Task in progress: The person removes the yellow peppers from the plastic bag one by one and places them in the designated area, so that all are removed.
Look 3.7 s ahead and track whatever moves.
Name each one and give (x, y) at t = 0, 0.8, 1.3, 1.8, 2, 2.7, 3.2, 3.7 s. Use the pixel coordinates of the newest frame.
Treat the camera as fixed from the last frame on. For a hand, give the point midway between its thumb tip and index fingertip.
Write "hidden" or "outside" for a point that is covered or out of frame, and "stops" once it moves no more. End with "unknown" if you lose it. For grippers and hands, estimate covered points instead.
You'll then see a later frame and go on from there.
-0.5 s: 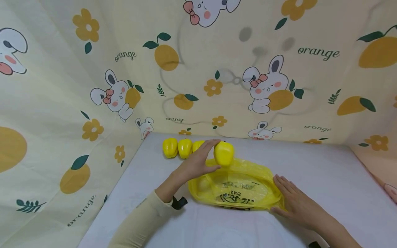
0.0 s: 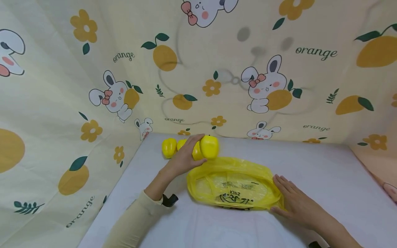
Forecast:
yellow bell pepper: (210, 147) (186, 143) (175, 141) (164, 140) (160, 141) (152, 143) (152, 146) (154, 147)
left hand: (210, 148) (188, 144) (176, 142) (164, 140) (160, 141) (153, 143) (154, 145) (156, 146)

